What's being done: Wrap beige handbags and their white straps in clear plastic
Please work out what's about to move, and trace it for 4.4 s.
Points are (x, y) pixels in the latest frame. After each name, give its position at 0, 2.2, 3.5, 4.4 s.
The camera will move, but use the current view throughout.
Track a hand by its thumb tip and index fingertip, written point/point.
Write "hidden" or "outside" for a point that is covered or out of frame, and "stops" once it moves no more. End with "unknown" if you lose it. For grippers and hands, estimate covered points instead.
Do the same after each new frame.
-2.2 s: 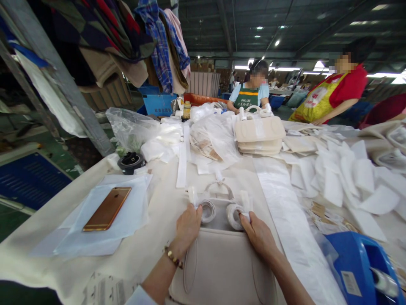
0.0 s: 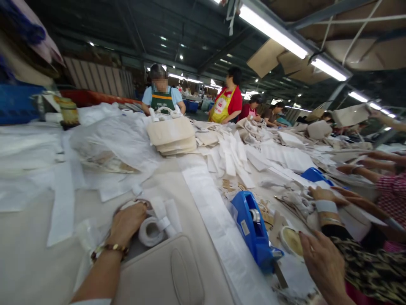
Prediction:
beige handbag with coiled white straps: (152, 275) (164, 272) (160, 285) (142, 295)
clear plastic wrapping strip: hidden (162, 194) (157, 209) (149, 210)
left hand: (142, 211)/(144, 217) (166, 219)/(171, 219) (166, 219)/(168, 222) (156, 213)/(159, 217)
right hand: (298, 236)/(294, 235) (202, 219)/(198, 221) (172, 214)/(167, 213) (162, 221)/(161, 221)

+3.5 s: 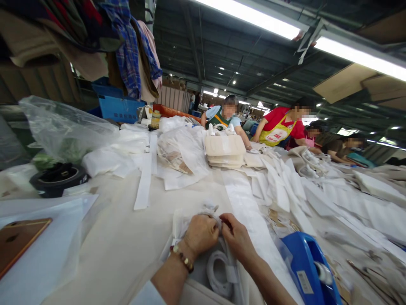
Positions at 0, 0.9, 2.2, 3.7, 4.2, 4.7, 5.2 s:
beige handbag with coiled white straps: (204, 292) (198, 291) (194, 298) outside stops
clear plastic wrapping strip: (211, 213) (207, 212) (208, 268) outside outside outside outside
left hand: (215, 227)/(215, 230) (213, 217)/(215, 222) (202, 212)/(206, 211) (203, 254)/(201, 253) (191, 252)/(200, 247) outside outside
right hand: (224, 224)/(218, 221) (213, 227)/(212, 227) (213, 298)/(204, 288) outside outside outside outside

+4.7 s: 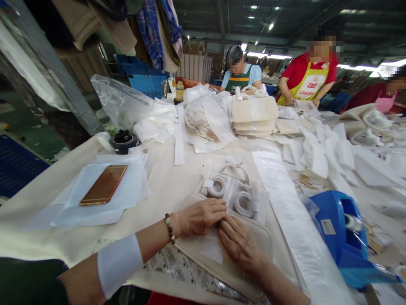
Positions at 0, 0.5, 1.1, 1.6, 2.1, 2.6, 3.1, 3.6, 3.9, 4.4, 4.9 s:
beige handbag with coiled white straps: (222, 233) (222, 233) (222, 233) (220, 234) (223, 233) (231, 228) (236, 225) (236, 230) stops
clear plastic wrapping strip: (222, 216) (222, 219) (220, 222) (218, 233) (223, 250) (228, 255) (232, 258) (233, 259) (232, 258) (233, 258) (232, 255)
left hand: (219, 218)/(229, 221) (216, 221)/(221, 220) (213, 232)/(224, 228) (211, 280)/(219, 236) (207, 251)/(222, 232) (226, 246)/(234, 225) (236, 244)/(239, 223) (230, 247)/(239, 226) (234, 264)/(236, 231) (234, 244)/(238, 228) (235, 255)/(238, 228)
right hand: (221, 233)/(217, 237) (222, 246)/(213, 237) (211, 260)/(208, 247) (227, 294)/(213, 266) outside outside outside outside outside outside outside

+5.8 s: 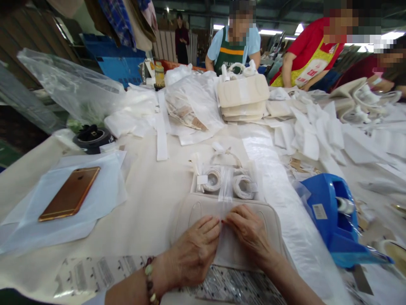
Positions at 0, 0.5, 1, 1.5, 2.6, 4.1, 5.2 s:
left hand: (215, 253)/(224, 239) (224, 253)/(230, 240) (224, 254)/(232, 241) (223, 253)/(231, 242) (225, 256)/(230, 241) (224, 255)/(226, 248) (227, 261)/(232, 248)
right hand: (227, 217)/(228, 226) (225, 215)/(228, 227) (373, 236)/(378, 229) (366, 224)/(359, 229) unknown

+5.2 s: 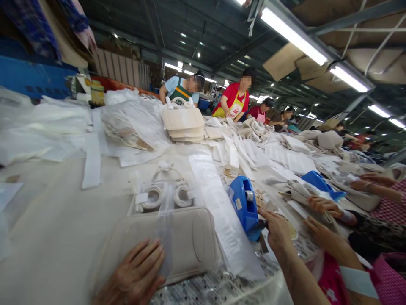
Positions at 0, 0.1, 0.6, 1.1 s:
right hand: (260, 208)/(258, 214) (269, 222)/(268, 226) (263, 247)/(262, 253) (217, 272)/(216, 292)

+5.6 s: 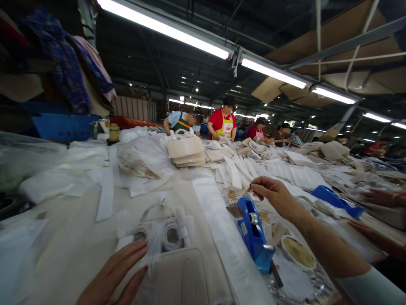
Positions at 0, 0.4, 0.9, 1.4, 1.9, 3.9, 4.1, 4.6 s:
brown hang tag with string: (241, 199) (193, 239) (184, 268) (177, 284) hidden (178, 208) (179, 207) (182, 203)
left hand: (149, 269)/(155, 248) (191, 249)/(198, 226) (192, 251)/(197, 249) (202, 223)/(204, 220) (182, 229)/(184, 243) (171, 207)/(171, 212) (168, 210)/(169, 214) (164, 208)/(167, 210)
right hand: (251, 186)/(251, 190) (211, 207)/(211, 213) (199, 218)/(198, 224) (204, 212)/(200, 212) (188, 248)/(187, 262) (168, 212)/(173, 214) (174, 211)/(177, 211) (181, 199)/(177, 200)

